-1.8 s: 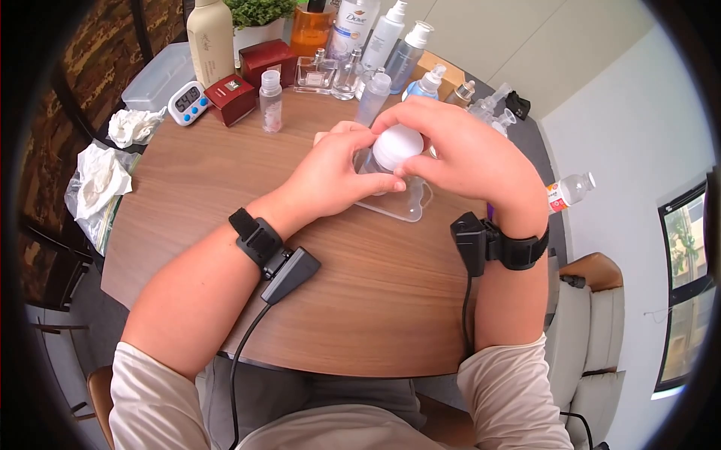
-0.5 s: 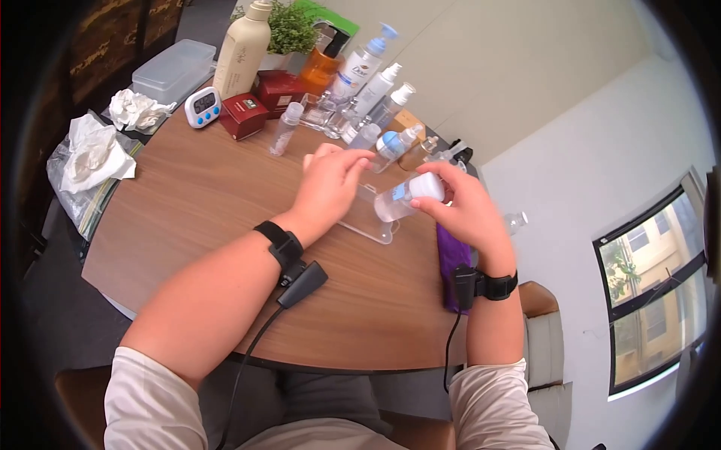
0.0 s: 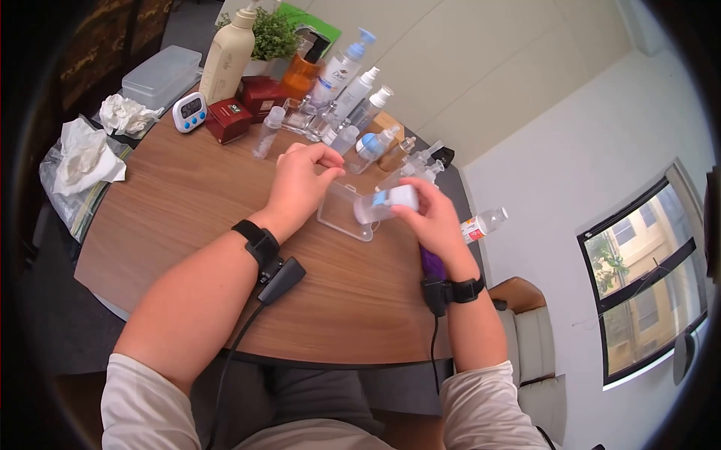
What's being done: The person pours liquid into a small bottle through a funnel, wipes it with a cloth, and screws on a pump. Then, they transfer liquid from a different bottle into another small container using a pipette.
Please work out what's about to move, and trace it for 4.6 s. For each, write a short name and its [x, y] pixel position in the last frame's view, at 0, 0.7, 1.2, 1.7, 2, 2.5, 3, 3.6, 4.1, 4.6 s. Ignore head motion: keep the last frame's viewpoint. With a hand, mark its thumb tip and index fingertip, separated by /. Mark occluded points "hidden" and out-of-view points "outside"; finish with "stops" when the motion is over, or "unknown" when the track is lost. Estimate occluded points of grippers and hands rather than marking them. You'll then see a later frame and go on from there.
clear bottle with wide white cap: [384, 204] [451, 224] [442, 228] [440, 230] [441, 228] [443, 232] [442, 232] [446, 237] [440, 241] [440, 241]
left hand: [339, 172]/[335, 163] [342, 177]/[338, 173] [346, 181]/[342, 179] stops
right hand: [395, 208]/[402, 185] [456, 226]/[461, 208] [454, 233]/[444, 210] [446, 229]/[452, 212] [450, 232]/[447, 212] [445, 225]/[453, 213] [454, 237]/[442, 210] [449, 228]/[453, 199] [440, 232]/[433, 216] [444, 217]/[440, 216]

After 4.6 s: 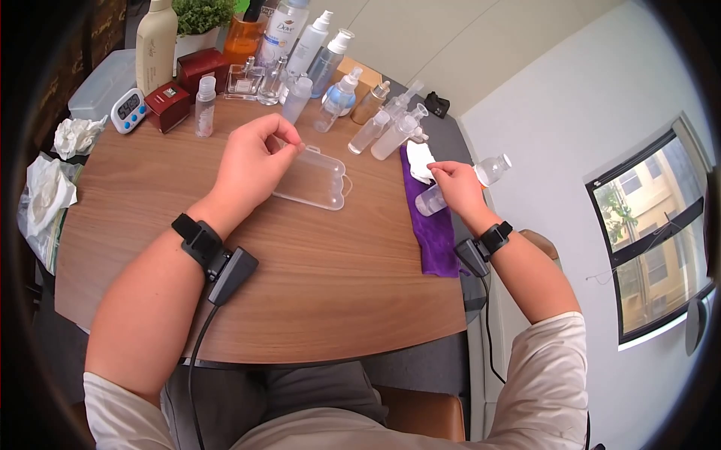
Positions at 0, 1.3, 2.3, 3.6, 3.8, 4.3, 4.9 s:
clear bottle with wide white cap: [433, 199] [429, 196] [450, 205] [437, 207] [431, 216] [429, 226] [436, 211]
right hand: [435, 170]/[430, 170] [430, 172]/[431, 176] [462, 182]/[462, 188] [433, 189]/[440, 195] [435, 195]/[443, 200] [421, 213]/[436, 216] [427, 173]/[432, 182]

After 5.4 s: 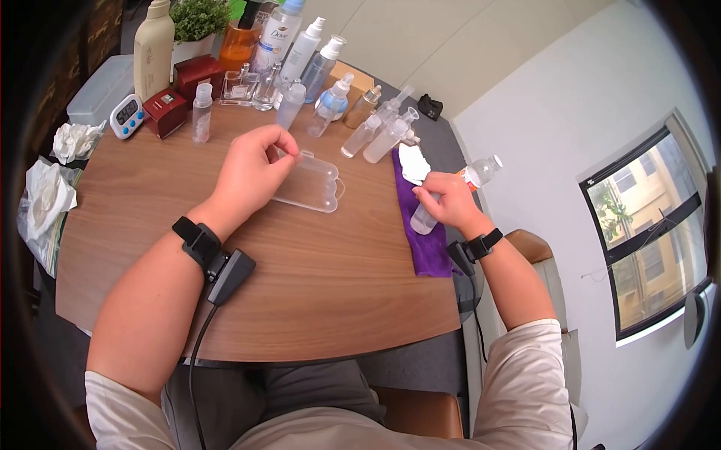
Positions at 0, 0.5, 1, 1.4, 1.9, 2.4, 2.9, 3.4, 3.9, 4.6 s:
clear bottle with wide white cap: [426, 217] [431, 216] [441, 235] [423, 237] [428, 227] [433, 219] [424, 238] [435, 230] [404, 198] [287, 91]
left hand: [296, 157]/[287, 158] [294, 157]/[288, 158] [293, 159]/[288, 159] [291, 159]/[289, 159] [293, 158]/[289, 158] [290, 155]/[285, 155] [291, 152]/[285, 151] [291, 154]/[284, 153] [290, 155]/[284, 154] [289, 136]/[286, 145]
right hand: [416, 191]/[424, 195] [443, 188]/[444, 198] [457, 226]/[458, 232] [425, 242]/[435, 248] [425, 227]/[441, 232] [418, 189]/[429, 194] [426, 218]/[437, 223] [440, 213]/[448, 219] [401, 261]/[404, 257] [289, 65]/[299, 66]

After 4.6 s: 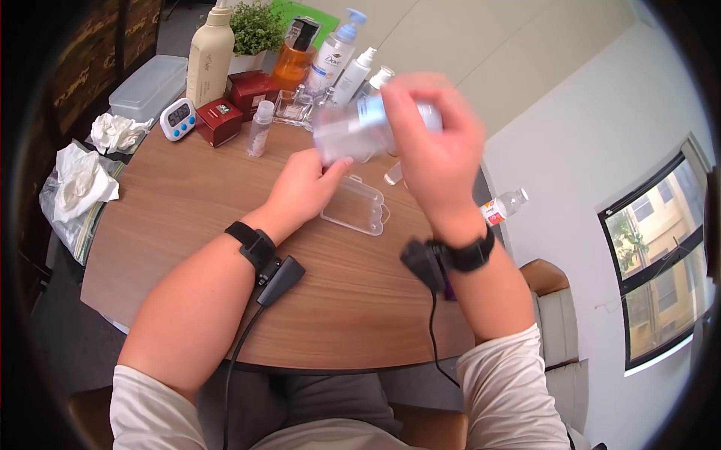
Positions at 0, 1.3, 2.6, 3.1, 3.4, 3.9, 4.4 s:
clear bottle with wide white cap: [366, 127] [303, 128] stops
left hand: [347, 162]/[341, 170] [360, 176]/[349, 182] [350, 171]/[345, 180] [358, 183]/[352, 192] stops
right hand: [375, 107]/[382, 108] [386, 126]/[388, 112] [424, 144]/[429, 125] [413, 151]/[410, 143] [424, 157]/[418, 146] [411, 153]/[417, 143] [386, 141]/[382, 114]

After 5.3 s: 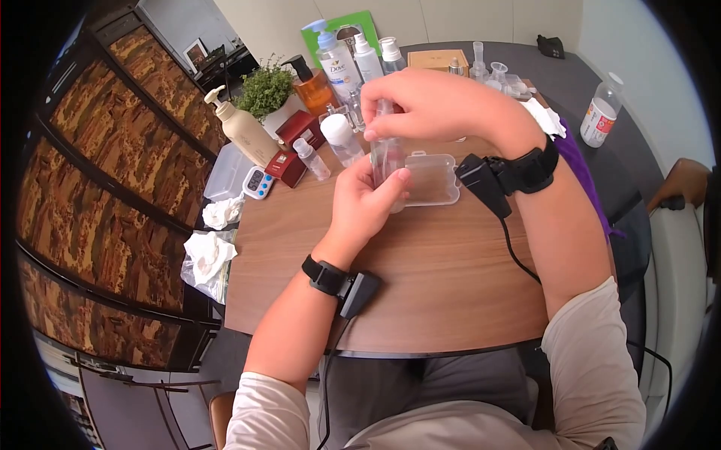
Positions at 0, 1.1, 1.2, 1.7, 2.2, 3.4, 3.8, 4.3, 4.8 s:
clear spray bottle body: [389, 169] [390, 160] [391, 160] [390, 158] [370, 145] [392, 169] [400, 171] stops
spray pump with dip tube: [385, 112] [408, 100] [412, 77] [409, 59] [431, 37] [478, 43] [473, 76] [466, 118] [456, 159]
left hand: [406, 171]/[399, 156] [410, 175]/[398, 157] [409, 174]/[397, 157] [408, 175]/[397, 159] [385, 160]/[374, 140] [410, 181]/[390, 155] [383, 156]/[380, 142] [381, 156]/[380, 141] [372, 154]/[368, 138]
right hand: [374, 130]/[388, 119] [402, 119]/[379, 100] [401, 98]/[376, 76] [373, 77]/[352, 29] [410, 55]/[394, 24] [461, 42]/[443, 19] [462, 114]/[461, 94] [476, 122]/[473, 107] [456, 104]/[458, 96]

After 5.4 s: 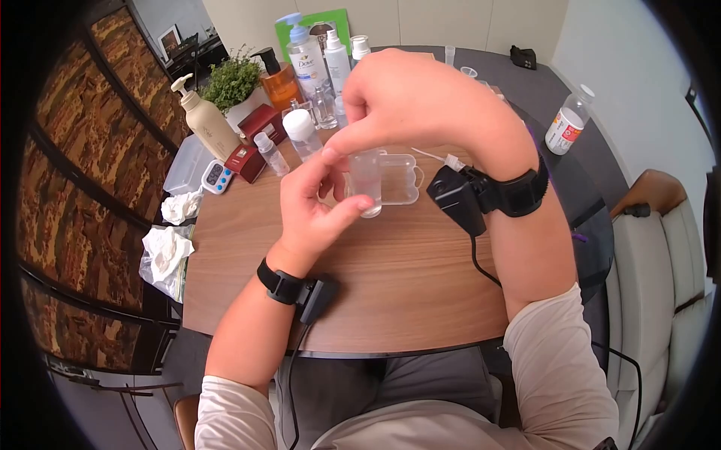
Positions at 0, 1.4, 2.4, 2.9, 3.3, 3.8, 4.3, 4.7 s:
small clear bottle of liquid: [366, 182] [341, 168] [341, 168] [337, 161] [323, 154] [316, 151] stops
small translucent bottle cap: hidden [333, 128] [334, 132] [331, 112] [351, 119] [350, 134] [398, 143] [424, 149]
left hand: [368, 194]/[347, 159] [360, 168]/[339, 176] [360, 166]/[349, 163] [355, 166]/[345, 146] [339, 156]/[330, 134] [335, 151]/[325, 130] [336, 153]/[327, 132] [329, 151]/[321, 131]
right hand: [342, 150]/[384, 128] [328, 137]/[314, 116] [341, 139]/[318, 133] [337, 121]/[317, 108] [358, 118]/[340, 104] [358, 138]/[344, 126] [427, 126]/[419, 123] [425, 140]/[409, 122]

